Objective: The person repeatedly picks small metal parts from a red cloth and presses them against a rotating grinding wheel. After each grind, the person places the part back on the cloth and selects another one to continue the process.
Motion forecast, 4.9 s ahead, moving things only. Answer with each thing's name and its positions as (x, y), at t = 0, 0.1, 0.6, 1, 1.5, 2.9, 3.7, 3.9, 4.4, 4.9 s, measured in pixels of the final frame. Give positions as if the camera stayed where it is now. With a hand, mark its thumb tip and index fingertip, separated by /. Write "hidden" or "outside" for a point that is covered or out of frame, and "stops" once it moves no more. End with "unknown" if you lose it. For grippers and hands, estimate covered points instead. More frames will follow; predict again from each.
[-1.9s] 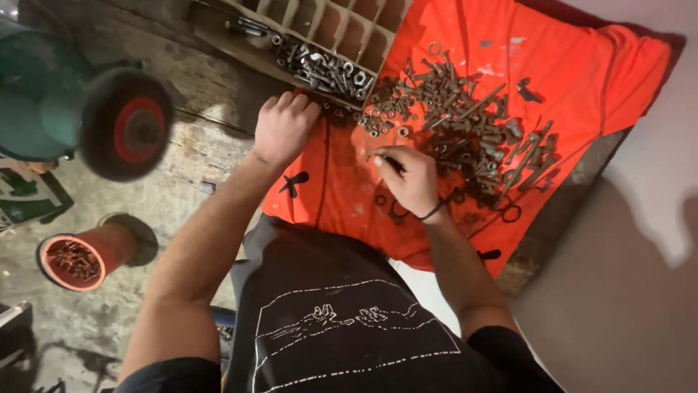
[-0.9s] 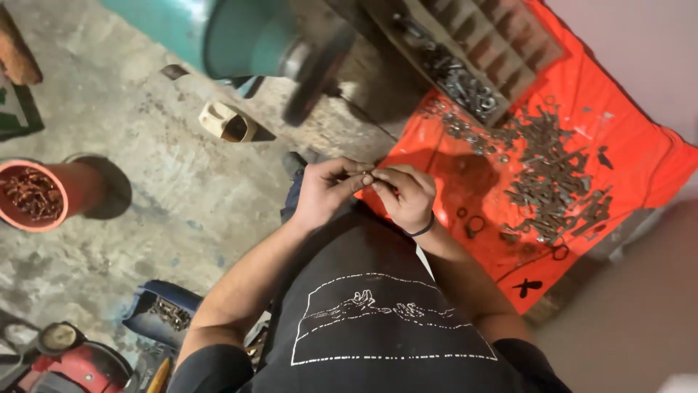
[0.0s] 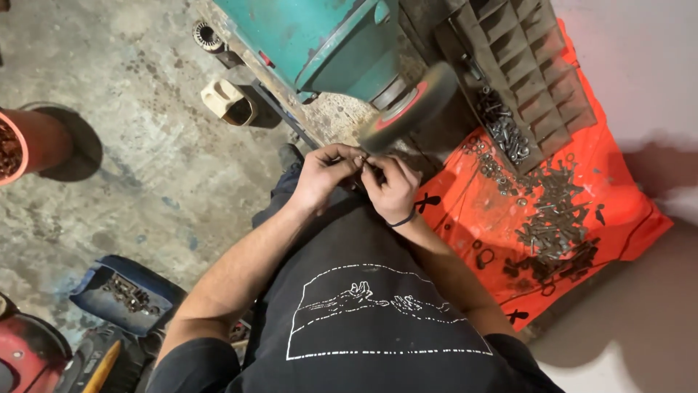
left hand: (356, 161)/(362, 157) (355, 159)/(361, 156) (357, 156)/(359, 157) (359, 156)/(359, 157) (354, 160)/(352, 159) (345, 173)/(345, 168) (340, 170)/(339, 164) (344, 167)/(341, 160) (346, 164)/(342, 156) (355, 160)/(351, 158)
right hand: (367, 164)/(373, 160) (365, 163)/(371, 158) (364, 160)/(366, 155) (367, 160)/(366, 155) (370, 160)/(361, 159) (357, 171)/(350, 170) (372, 171)/(366, 168) (374, 167)/(367, 165) (374, 162)/(369, 163) (384, 162)/(380, 164)

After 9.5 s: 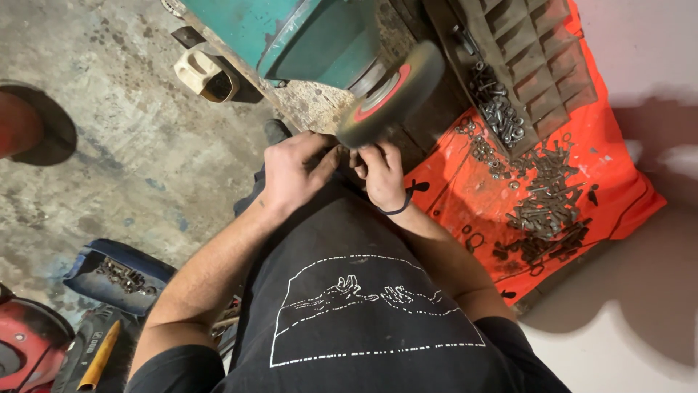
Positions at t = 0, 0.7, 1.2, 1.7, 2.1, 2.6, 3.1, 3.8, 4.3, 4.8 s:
small metal bolt: (349, 148) (348, 148) (345, 146) (348, 149) (350, 149) (347, 145) (349, 145) (354, 141) (377, 170) (536, 110)
left hand: (335, 155)/(332, 145) (336, 156)/(334, 147) (332, 155)/(332, 147) (336, 155)/(333, 147) (342, 153)/(338, 148) (337, 149)/(333, 146) (344, 151)/(343, 142) (348, 145)/(346, 142) (378, 170)/(376, 167) (526, 120)/(534, 115)
right hand: (363, 143)/(355, 150) (362, 141)/(358, 147) (363, 145)/(360, 154) (356, 153)/(353, 150) (362, 145)/(358, 143) (355, 145)/(355, 142) (355, 152)/(353, 146) (357, 149)/(352, 145) (385, 188)/(388, 184) (474, 200)/(473, 198)

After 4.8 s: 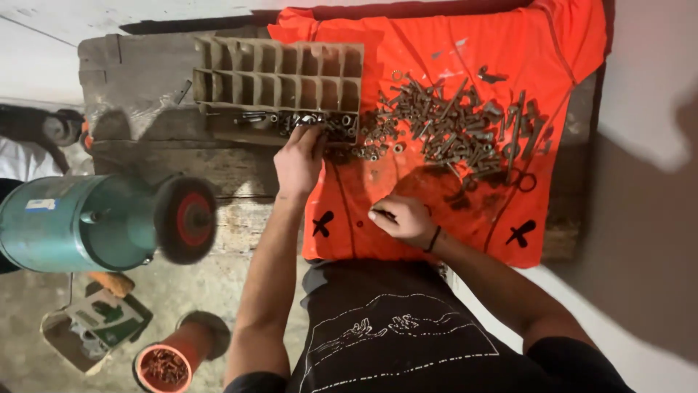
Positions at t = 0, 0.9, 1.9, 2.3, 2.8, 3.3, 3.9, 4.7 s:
metal hex nut: (398, 147) (346, 202) (245, 294) (249, 282) stops
left hand: (321, 136)/(321, 127) (318, 240)/(318, 228) (242, 306)/(233, 303) (239, 297)/(234, 293) (232, 299)/(234, 299) (238, 297)/(236, 293) (231, 299)/(236, 300) (232, 295)/(234, 300)
right hand: (372, 214)/(374, 211) (349, 207)/(351, 192) (259, 285)/(257, 284) (269, 275)/(268, 274) (270, 279)/(268, 277) (268, 273)/(264, 277) (265, 276)/(265, 283) (274, 268)/(271, 278)

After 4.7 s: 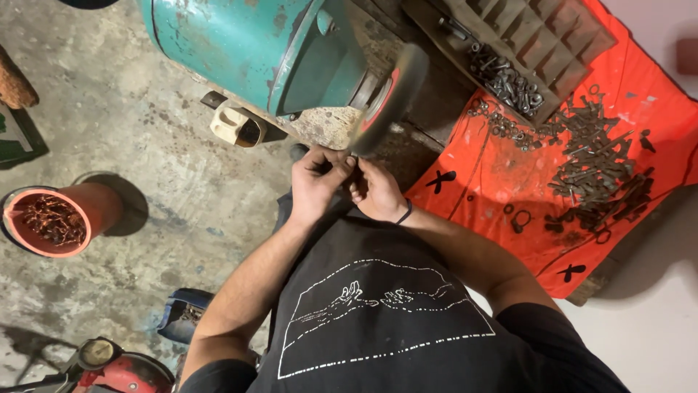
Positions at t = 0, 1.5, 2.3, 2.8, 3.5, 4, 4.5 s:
left hand: (348, 161)/(343, 166) (349, 170)/(345, 165) (343, 165)/(341, 171) (351, 173)/(343, 154) (349, 156)/(349, 155) stops
right hand: (364, 159)/(355, 166) (361, 163)/(354, 166) (359, 164)/(346, 166) (370, 162)/(354, 159) (375, 150)/(356, 149) stops

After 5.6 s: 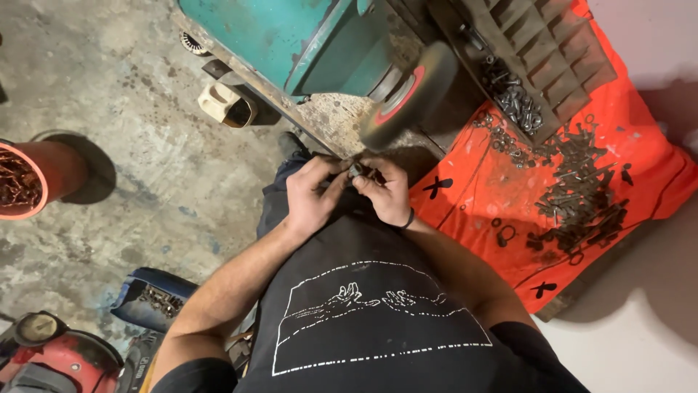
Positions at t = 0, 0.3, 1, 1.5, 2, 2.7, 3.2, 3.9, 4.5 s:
metal hex nut: (356, 169) (355, 164) (365, 162) (363, 160) (359, 157) (360, 162) (357, 160) (367, 184) (546, 113)
left hand: (345, 174)/(344, 164) (347, 172)/(349, 164) (356, 165)/(356, 159) (357, 164)/(352, 161) (350, 161)/(347, 158) (353, 170)/(354, 158) (353, 166)/(349, 159) (357, 184)/(359, 175) (412, 209)/(413, 195)
right hand: (359, 180)/(362, 166) (360, 174)/(361, 164) (372, 166)/(372, 161) (370, 164)/(371, 160) (368, 162)/(368, 161) (365, 166)/(365, 164) (365, 164)/(366, 160) (375, 182)/(379, 172) (551, 112)/(555, 111)

